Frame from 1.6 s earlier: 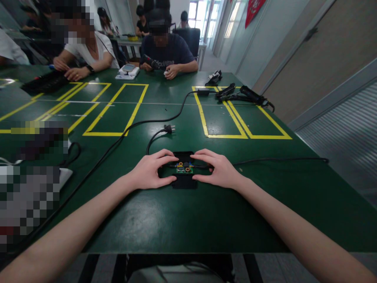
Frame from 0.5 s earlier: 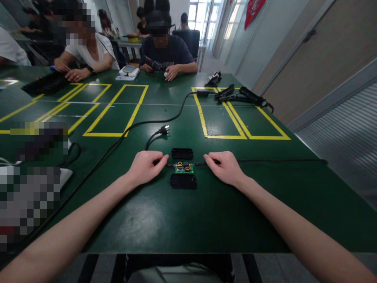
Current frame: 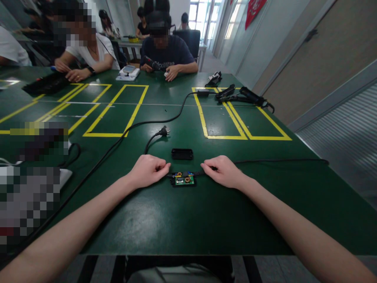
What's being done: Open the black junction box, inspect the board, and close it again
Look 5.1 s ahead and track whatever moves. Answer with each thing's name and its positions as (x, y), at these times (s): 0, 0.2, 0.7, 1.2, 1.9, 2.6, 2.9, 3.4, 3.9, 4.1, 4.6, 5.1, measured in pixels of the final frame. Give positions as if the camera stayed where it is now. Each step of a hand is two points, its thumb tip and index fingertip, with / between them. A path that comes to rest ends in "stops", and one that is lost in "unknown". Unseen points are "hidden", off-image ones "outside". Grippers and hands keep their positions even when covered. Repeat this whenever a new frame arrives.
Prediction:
black junction box lid: (182, 154) (182, 154) (182, 154) (182, 154) (182, 154) (185, 159) (184, 160) (184, 161) (184, 162) (184, 162) (184, 163) (183, 168)
black junction box base: (183, 182) (183, 176) stops
left hand: (169, 165)/(154, 175) (167, 161)/(154, 172) (169, 161)/(159, 173) (171, 161)/(158, 172) (173, 158)/(171, 157) (181, 182)/(178, 160) (181, 181)/(179, 156) (180, 181)/(180, 158) (180, 181)/(180, 158) (180, 181)/(181, 158) (180, 180)/(178, 162) (182, 178)/(178, 168)
right hand: (200, 165)/(213, 175) (199, 165)/(210, 175) (200, 169)/(210, 177) (199, 169)/(200, 175) (200, 166)/(198, 164) (195, 165)/(194, 164) (195, 166)/(190, 155) (195, 164)/(189, 158) (195, 163)/(193, 159) (195, 163)/(193, 159) (194, 164)/(193, 164) (188, 183)/(185, 170)

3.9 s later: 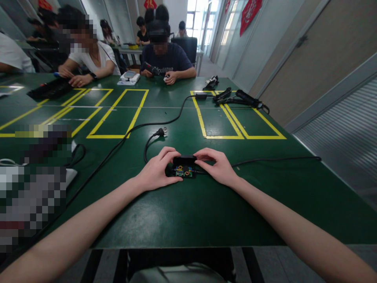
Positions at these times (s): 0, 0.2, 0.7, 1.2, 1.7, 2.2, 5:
left hand: (181, 179)/(181, 158) (180, 179)/(181, 157) (180, 179)/(179, 161) (182, 176)/(179, 167) (183, 172)/(183, 164) (186, 175)/(185, 163) (182, 176)/(184, 174)
right hand: (195, 161)/(192, 159) (194, 161)/(192, 158) (194, 163)/(192, 163) (188, 181)/(186, 169) (187, 174)/(185, 166) (188, 176)/(183, 165) unknown

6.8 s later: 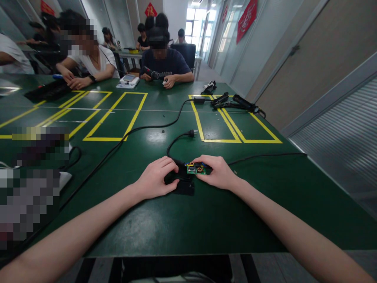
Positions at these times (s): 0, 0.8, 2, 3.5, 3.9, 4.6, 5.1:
green circuit board with black power cord: (196, 168) (189, 177) (181, 169) (182, 166) (183, 167) (181, 163) (185, 173)
black junction box lid: (183, 171) (181, 163) (181, 158) stops
black junction box base: (184, 187) (175, 182) (180, 182) (182, 179) stops
left hand: (176, 179)/(176, 176) (184, 186)/(177, 176) (174, 167)/(175, 162) (174, 172)/(176, 162) (176, 173)/(176, 162) (172, 161)/(174, 160) (173, 172)/(175, 173)
right hand: (196, 172)/(190, 167) (186, 185)/(183, 166) (186, 175)/(177, 163) (188, 173)/(183, 164) (189, 165)/(181, 165) (192, 159)/(188, 158) (197, 165)/(197, 172)

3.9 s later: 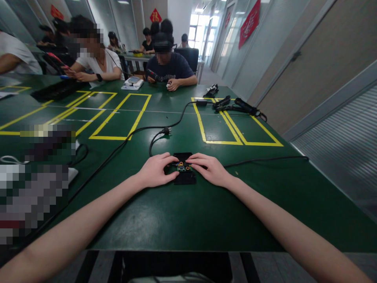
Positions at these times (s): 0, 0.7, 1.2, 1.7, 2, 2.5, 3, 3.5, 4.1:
green circuit board with black power cord: (184, 167) (184, 163) (187, 172) (185, 173) (184, 174) (185, 176) stops
black junction box lid: (183, 156) (183, 156) (183, 156) (183, 156) (183, 156) (183, 156) (183, 156) (183, 156) (184, 165)
left hand: (177, 173)/(178, 162) (174, 160)/(176, 160) (175, 171)/(177, 172) (174, 171)/(175, 174) (174, 172)/(174, 175) (174, 174)/(175, 176) (175, 175)/(169, 180) (176, 174)/(176, 176) (180, 186)/(184, 158)
right hand: (191, 165)/(183, 164) (193, 159)/(190, 158) (199, 165)/(198, 172) (196, 168)/(197, 174) (196, 169)/(196, 175) (195, 172)/(198, 178) (196, 174)/(200, 180) (196, 172)/(195, 165) (193, 169)/(191, 171)

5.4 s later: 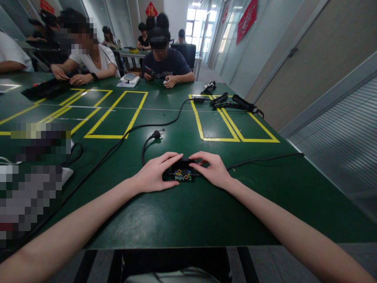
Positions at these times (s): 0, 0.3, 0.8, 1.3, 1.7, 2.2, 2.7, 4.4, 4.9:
black junction box lid: (183, 164) (182, 164) (183, 170) (183, 168) (181, 169) (180, 164) (183, 170) (271, 137) (269, 140)
black junction box base: (184, 178) (184, 179) (184, 177) (183, 174) (181, 175) (180, 171) (183, 178) (270, 142) (262, 140)
left hand: (176, 182)/(185, 155) (177, 182)/(186, 156) (181, 180)/(181, 170) (180, 176)/(180, 166) (184, 179)/(186, 160) (181, 172)/(179, 165) (183, 177)/(177, 172) (176, 172)/(183, 167) (177, 172)/(182, 169)
right hand: (189, 164)/(187, 161) (189, 164)/(187, 161) (190, 167)/(191, 172) (187, 173)/(186, 168) (187, 173)/(185, 170) (186, 174)/(183, 169) (185, 180)/(181, 167) (261, 140)/(270, 145) (262, 142)/(266, 141)

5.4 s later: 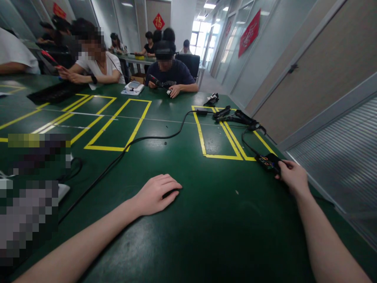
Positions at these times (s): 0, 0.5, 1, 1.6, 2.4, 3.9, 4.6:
green circuit board with black power cord: hidden (281, 158) (260, 159) (198, 193) (191, 194) (184, 181) (184, 181)
black junction box lid: (272, 160) (272, 161) (239, 170) (187, 185) (188, 178) (186, 170) (186, 170)
black junction box base: (262, 160) (258, 163) (247, 163) (195, 209) (191, 209) (191, 204) (189, 207)
left hand: (178, 192)/(183, 191) (177, 192)/(182, 191) (178, 192)/(182, 192) (185, 207)/(189, 188) (182, 199)/(188, 187) (180, 198)/(179, 172) (178, 205)/(180, 172)

